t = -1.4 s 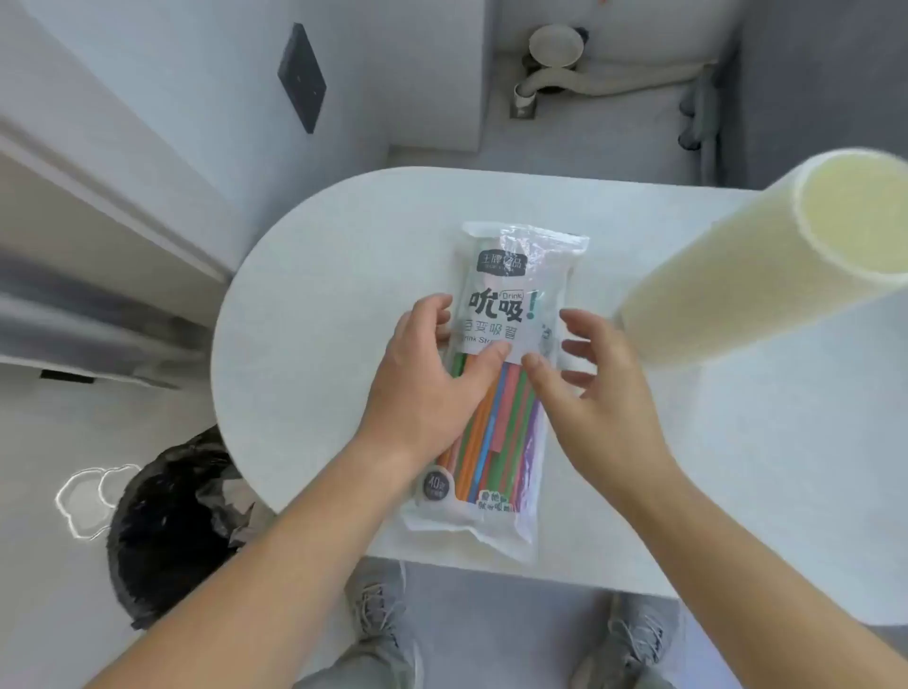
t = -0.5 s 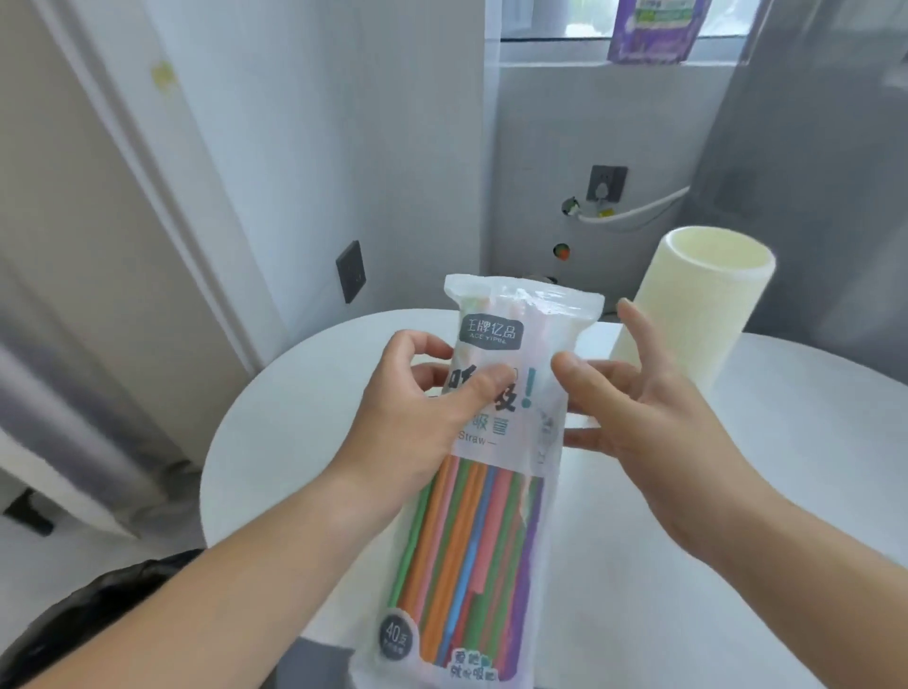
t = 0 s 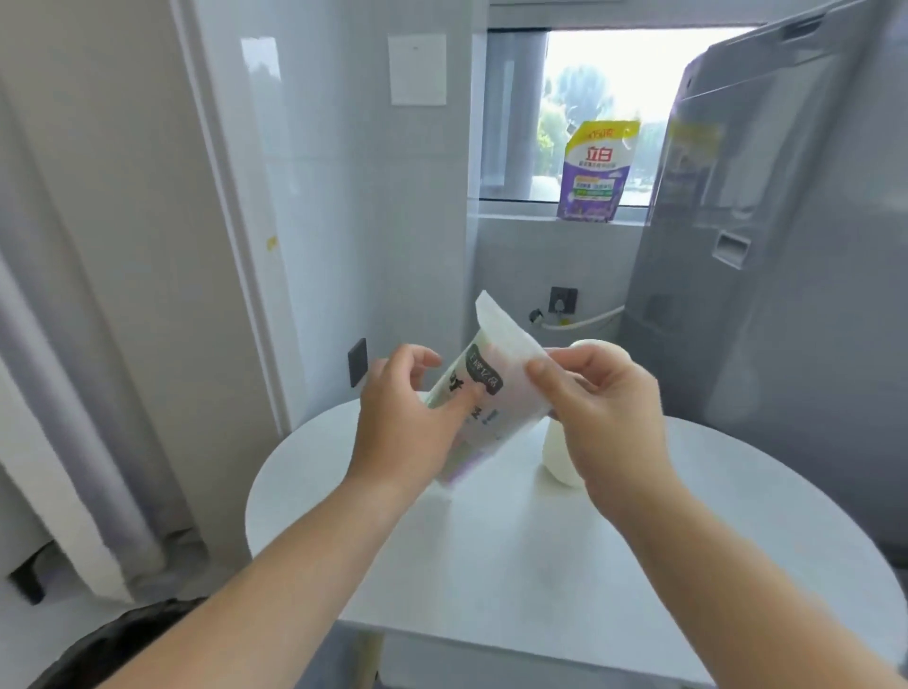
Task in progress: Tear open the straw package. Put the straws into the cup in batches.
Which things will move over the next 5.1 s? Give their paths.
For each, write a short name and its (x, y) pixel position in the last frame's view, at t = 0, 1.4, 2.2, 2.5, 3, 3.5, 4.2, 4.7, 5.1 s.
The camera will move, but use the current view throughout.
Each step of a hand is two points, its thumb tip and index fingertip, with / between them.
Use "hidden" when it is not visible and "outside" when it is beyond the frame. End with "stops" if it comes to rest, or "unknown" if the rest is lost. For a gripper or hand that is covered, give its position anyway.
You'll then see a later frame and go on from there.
plastic straw package: (482, 398) (489, 462) (497, 460) (496, 459) (508, 462) (492, 443) (440, 344) (432, 343) (403, 405)
left hand: (477, 384)/(446, 364) (505, 466)/(489, 464) (500, 467)/(510, 473) (503, 464)/(507, 474) (494, 468)/(496, 475) (453, 430)/(510, 489) (531, 403)/(515, 363) (561, 447)/(557, 405) (493, 418)/(488, 400)
right hand: (533, 365)/(533, 376) (507, 482)/(500, 483) (510, 473)/(510, 495) (508, 474)/(509, 497) (539, 447)/(535, 451) (570, 435)/(546, 416) (592, 453)/(538, 447) (571, 461)/(541, 444) (573, 437)/(556, 451)

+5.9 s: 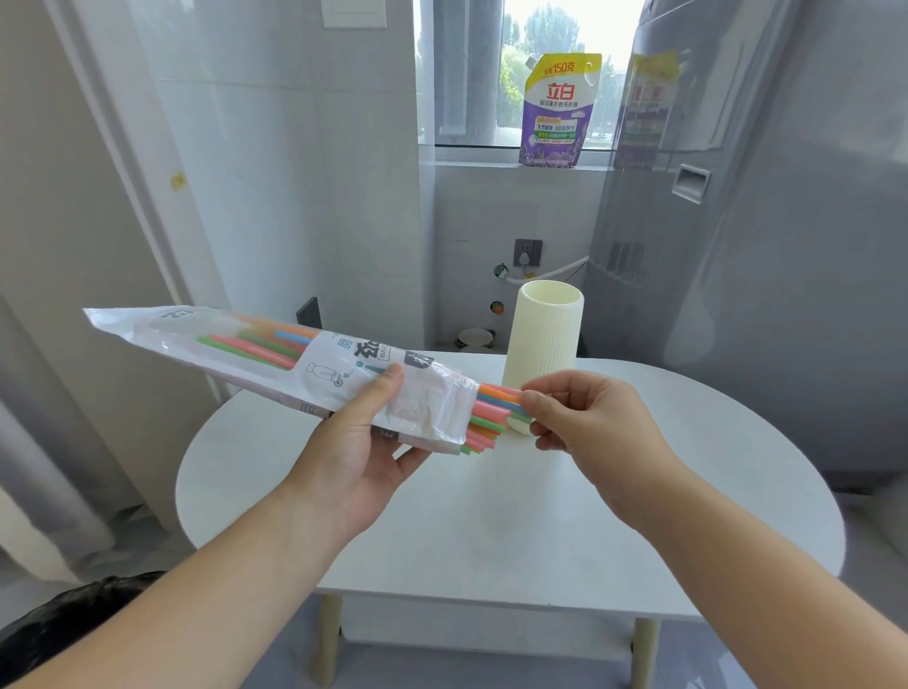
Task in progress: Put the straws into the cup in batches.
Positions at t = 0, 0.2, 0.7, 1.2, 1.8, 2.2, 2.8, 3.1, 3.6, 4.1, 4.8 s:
plastic straw package: (301, 369) (297, 375) (290, 371) (266, 371) (281, 378) (267, 385) (245, 388) (274, 387) (352, 385) (352, 386) (340, 385)
bunch of orange, blue, pink and green straws: (499, 398) (499, 397) (496, 396) (514, 373) (521, 365) (534, 347) (614, 319) (688, 279) (713, 231) (597, 238) (558, 277)
left hand: (406, 371)/(400, 352) (402, 369)/(399, 354) (396, 365)/(393, 351) (377, 354)/(375, 342) (390, 354)/(388, 342) (373, 350)/(378, 342) (353, 350)/(360, 345) (379, 362)/(380, 355) (445, 373)/(441, 365) (442, 379)/(439, 369) (429, 381)/(418, 366)
right hand: (522, 396)/(519, 398) (524, 388)/(521, 392) (521, 392)/(522, 397) (562, 358)/(549, 361) (513, 341)/(496, 350) (563, 325)/(542, 335) (660, 293)/(637, 308) (737, 251)/(707, 265) (752, 187)/(736, 208) (587, 217)/(589, 240) (553, 255)/(582, 230)

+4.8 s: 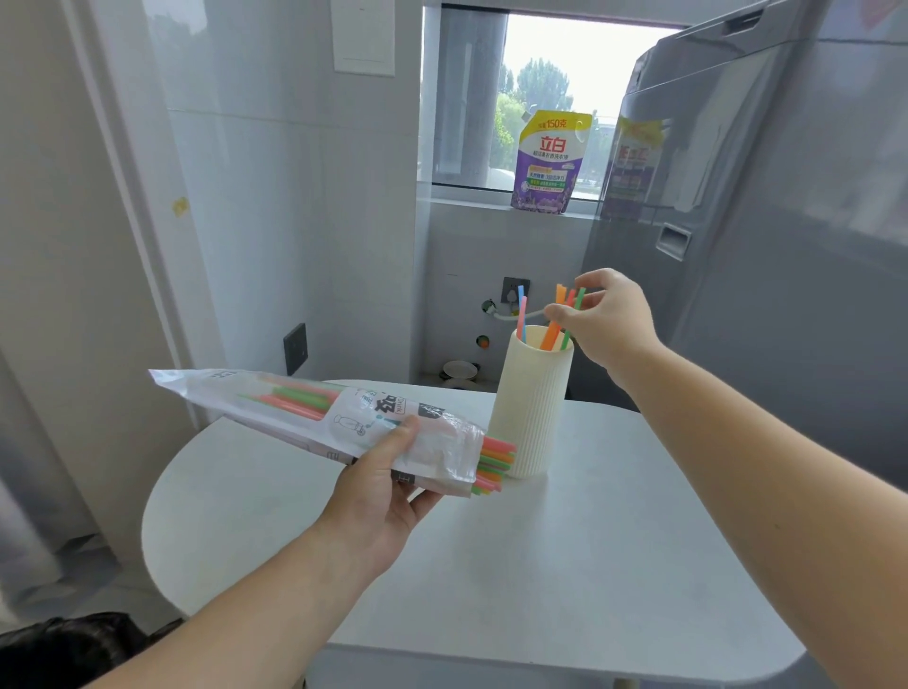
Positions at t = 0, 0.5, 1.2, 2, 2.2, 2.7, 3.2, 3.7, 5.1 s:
plastic straw package: (329, 422) (317, 414) (314, 413) (293, 415) (300, 417) (291, 425) (266, 424) (264, 423) (304, 420)
bunch of mostly pink and yellow-orange straws: hidden hidden (492, 447) (501, 424) (514, 431) (524, 412) (562, 380) (660, 338) (685, 267)
left hand: (421, 422)/(409, 405) (413, 411)/(407, 396) (412, 414)/(403, 398) (395, 402)/(389, 389) (404, 404)/(397, 391) (398, 409)/(398, 401) (371, 396)/(372, 394) (370, 397)/(368, 393) (405, 411)/(400, 403)
right hand: (546, 304)/(575, 281) (518, 408)/(504, 439) (497, 446)/(499, 441) (535, 410)/(526, 427) (515, 412)/(497, 431) (542, 393)/(526, 393) (612, 347)/(587, 360) (720, 302)/(694, 310) (725, 213)/(708, 234)

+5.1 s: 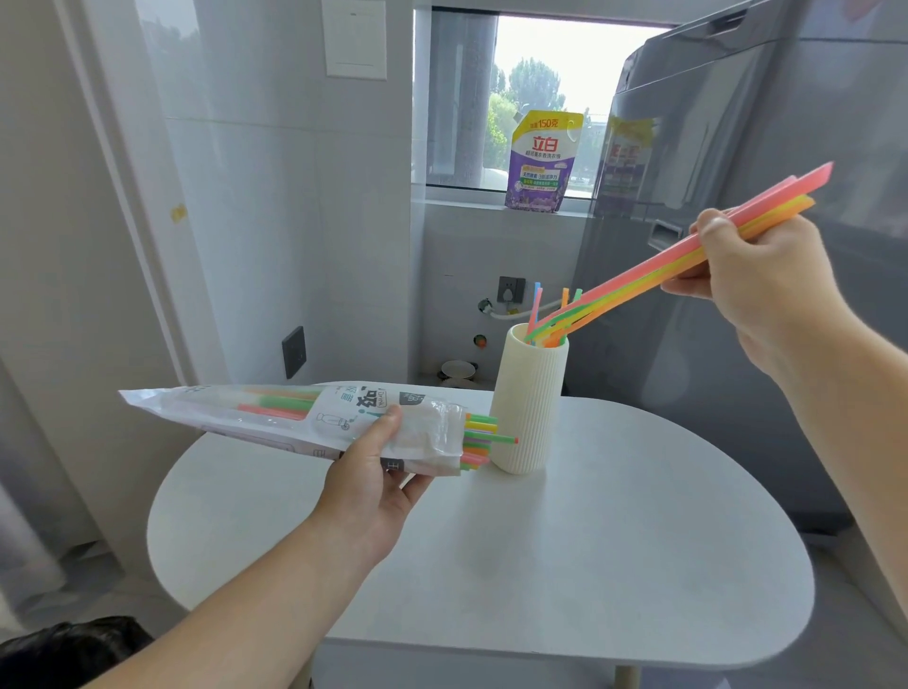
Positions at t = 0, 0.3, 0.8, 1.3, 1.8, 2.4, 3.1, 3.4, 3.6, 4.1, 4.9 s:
plastic straw package: (305, 420) (308, 420) (307, 418) (314, 418) (316, 413) (312, 412) (307, 410) (296, 416) (298, 416) (275, 415) (300, 422)
bunch of mostly pink and yellow-orange straws: (674, 263) (645, 268) (551, 282) (539, 322) hidden hidden hidden hidden hidden hidden hidden
bunch of green, yellow, purple and orange straws: hidden hidden hidden hidden (490, 437) (506, 442) (505, 436) (509, 435) (504, 434) (491, 415) (528, 405)
left hand: (405, 409)/(399, 401) (408, 410)/(404, 402) (404, 411)/(397, 399) (408, 414)/(402, 401) (412, 411)/(410, 397) (411, 410)/(408, 397) (408, 408)/(402, 393) (396, 405)/(395, 395) (400, 406)/(394, 395) (379, 394)/(376, 385) (404, 404)/(402, 393)
right hand: (711, 209)/(696, 230) (660, 222)/(651, 244) (532, 254)/(553, 261) (557, 250)/(561, 232) (493, 426)/(494, 436) (512, 419)/(511, 426) (509, 426)/(509, 422) (537, 419)/(538, 430) (520, 413)/(532, 411) (535, 418)/(501, 426) (537, 379)/(528, 387)

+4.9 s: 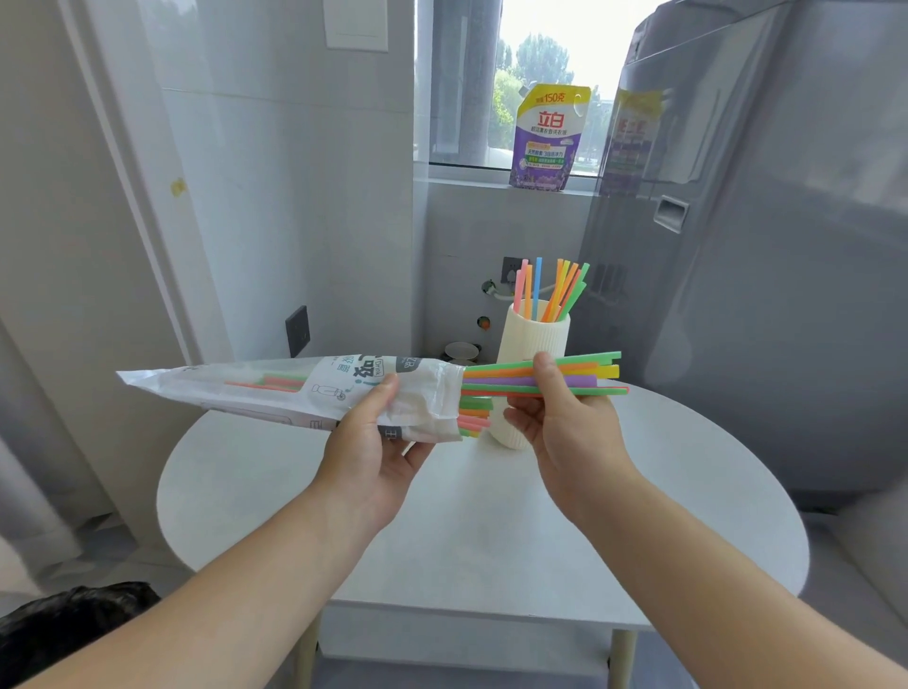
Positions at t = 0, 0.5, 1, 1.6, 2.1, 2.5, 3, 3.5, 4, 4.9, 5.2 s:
plastic straw package: (302, 393) (281, 391) (298, 389) (292, 390) (275, 392) (302, 391) (300, 391) (305, 390) (310, 391) stops
bunch of green, yellow, purple and orange straws: (528, 378) (555, 364) (558, 372) (557, 364) (618, 319) (665, 287) (673, 220) (663, 219) (616, 235) (540, 300) hidden
left hand: (404, 377)/(403, 367) (379, 372)/(375, 362) (393, 371)/(392, 363) (389, 372)/(391, 366) (374, 369)/(374, 364) (395, 370)/(392, 364) (392, 373)/(388, 366) (398, 375)/(396, 368) (402, 378)/(402, 370) stops
right hand: (537, 352)/(528, 361) (576, 338)/(566, 343) (577, 345)/(578, 351) (571, 334)/(567, 340) (642, 284)/(637, 291) (687, 250)/(688, 256) (675, 180)/(682, 189) (666, 174)/(677, 185) (614, 198)/(622, 209) (524, 253)/(560, 220) (586, 230)/(600, 220)

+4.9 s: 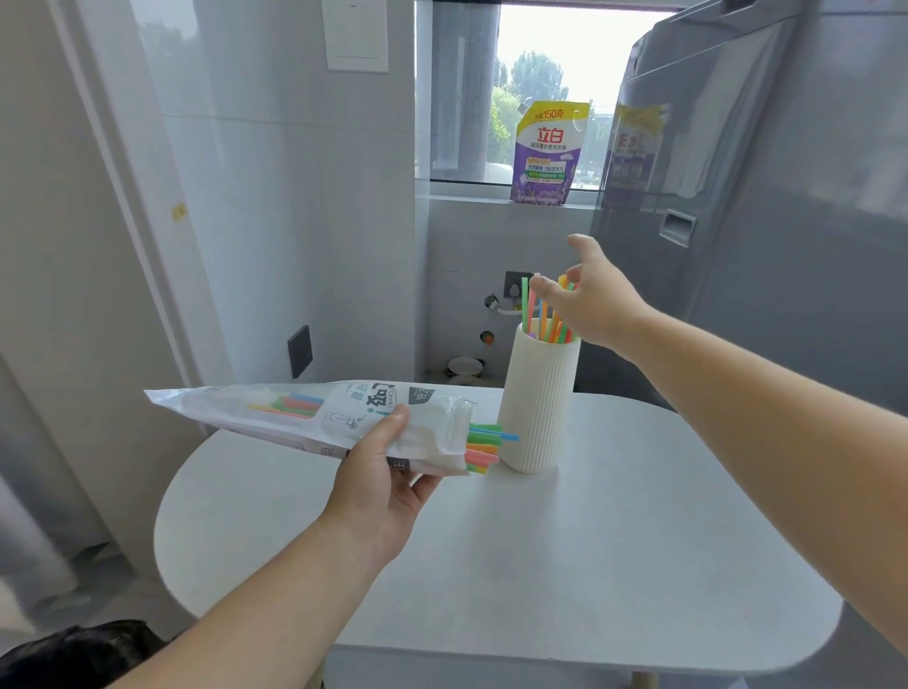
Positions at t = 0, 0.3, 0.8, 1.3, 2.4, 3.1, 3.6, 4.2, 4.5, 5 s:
plastic straw package: (321, 419) (319, 418) (337, 408) (327, 409) (308, 415) (310, 420) (319, 421) (317, 422) (310, 421) (287, 421)
bunch of mostly green and blue straws: hidden hidden (506, 454) (523, 442) (527, 445) (534, 424) (557, 413) (559, 410) (578, 395) (655, 359)
left hand: (413, 408)/(414, 399) (413, 406)/(413, 398) (433, 407)/(436, 398) (425, 408)/(425, 396) (410, 410)/(402, 396) (414, 412)/(407, 397) (418, 408)/(417, 397) (414, 406)/(417, 394) (405, 402)/(402, 392) (384, 399)/(387, 390)
right hand: (532, 272)/(567, 237) (597, 249)/(610, 238) (502, 438)/(496, 444) (545, 452)/(536, 439) (555, 445)/(550, 445) (536, 407)/(513, 415) (570, 398)/(550, 403) (574, 392)/(552, 392) (602, 369)/(577, 377) (712, 318)/(694, 329)

